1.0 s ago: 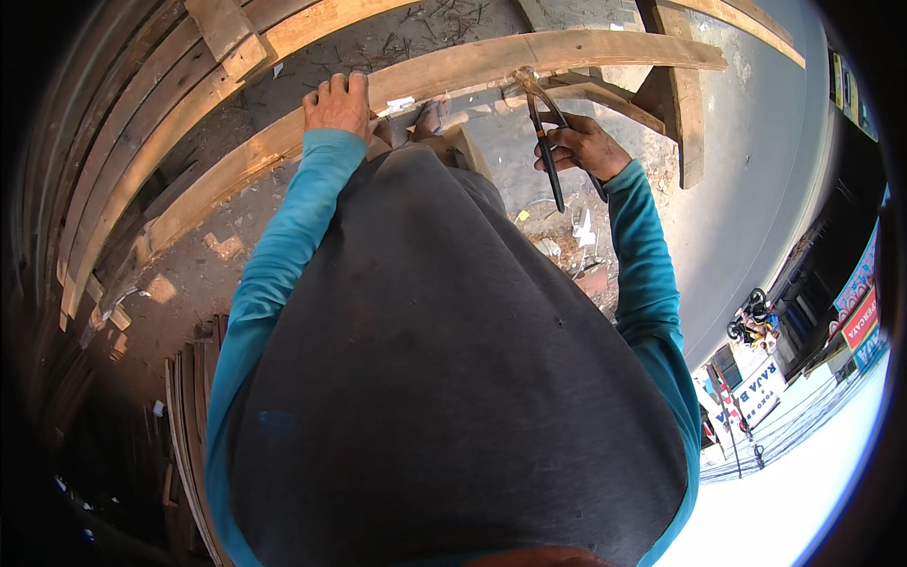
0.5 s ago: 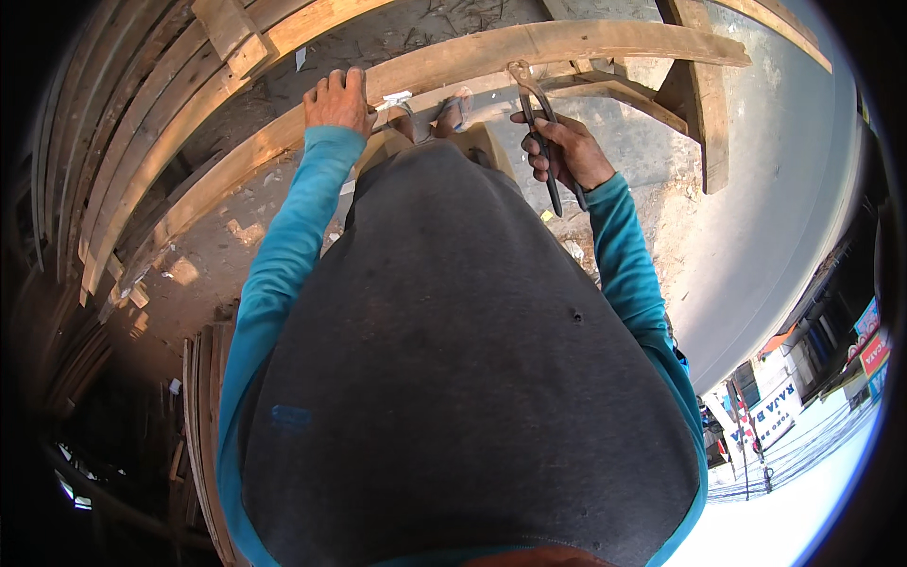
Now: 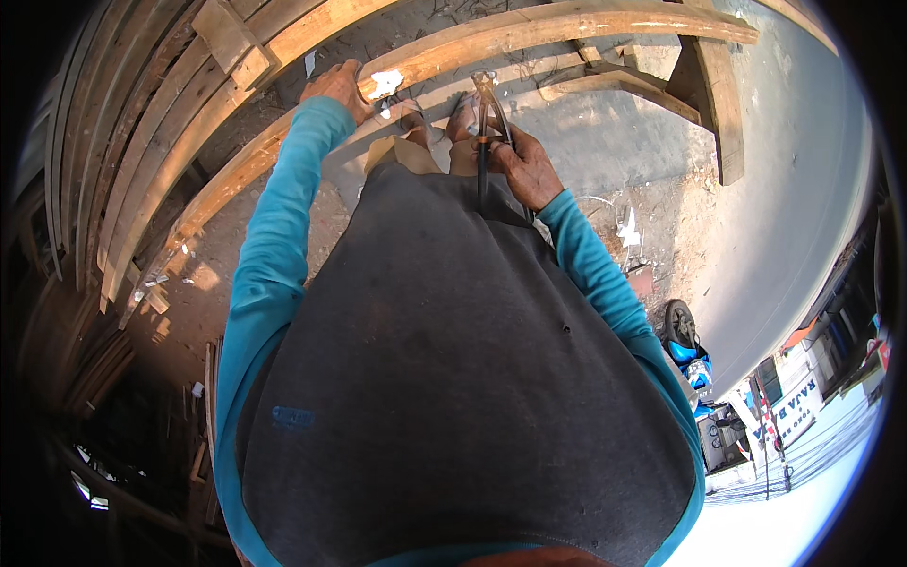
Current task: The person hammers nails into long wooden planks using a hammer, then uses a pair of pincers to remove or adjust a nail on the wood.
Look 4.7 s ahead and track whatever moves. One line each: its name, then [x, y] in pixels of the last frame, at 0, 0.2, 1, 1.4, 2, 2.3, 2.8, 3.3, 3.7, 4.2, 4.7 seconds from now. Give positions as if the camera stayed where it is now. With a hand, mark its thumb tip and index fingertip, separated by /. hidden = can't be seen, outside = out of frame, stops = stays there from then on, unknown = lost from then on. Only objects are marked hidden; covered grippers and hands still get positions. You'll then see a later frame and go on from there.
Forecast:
metal pincers: [489, 128] [534, 115] [551, 97] [572, 73] [555, 148] [483, 153] [467, 121] [474, 132] [436, 146] [431, 151] [401, 145]
long wooden plank: [425, 57] [427, 60] [423, 74] [426, 66] [387, 58] [365, 69] [367, 80] [365, 98] [363, 86] stops
left hand: [365, 108]/[353, 66] [370, 108]/[356, 69] [382, 114]/[369, 79] [375, 111]/[362, 72] [342, 112]/[319, 68] [251, 166]/[226, 133] [253, 173]/[244, 139] [258, 183]/[243, 149] [253, 174]/[244, 142] stops
right hand: [496, 145]/[487, 126] [539, 132]/[536, 115] [560, 119]/[562, 107] [602, 79]/[583, 65] [558, 164]/[545, 144] [494, 176]/[481, 146] [480, 137]/[472, 104] [472, 134]/[460, 123] [428, 156]/[431, 139] [436, 166]/[434, 136] [392, 143]/[391, 150]

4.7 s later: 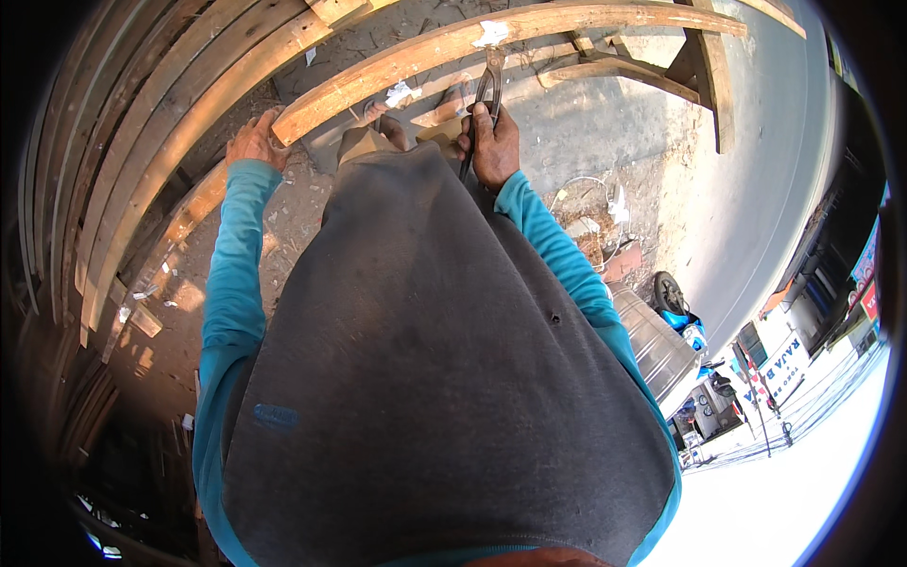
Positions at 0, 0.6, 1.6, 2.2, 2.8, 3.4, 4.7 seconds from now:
metal pincers: [485, 108] [490, 96] [515, 119] [522, 117] [568, 72] [576, 58] [624, 78]
long wooden plank: [414, 57] [406, 47] [411, 64] stops
right hand: [478, 105]/[470, 114] [480, 100]/[478, 105] [515, 129]/[505, 117] [520, 128]/[517, 116] [581, 82]/[584, 78] [562, 95]/[573, 52] [568, 97]/[604, 74]

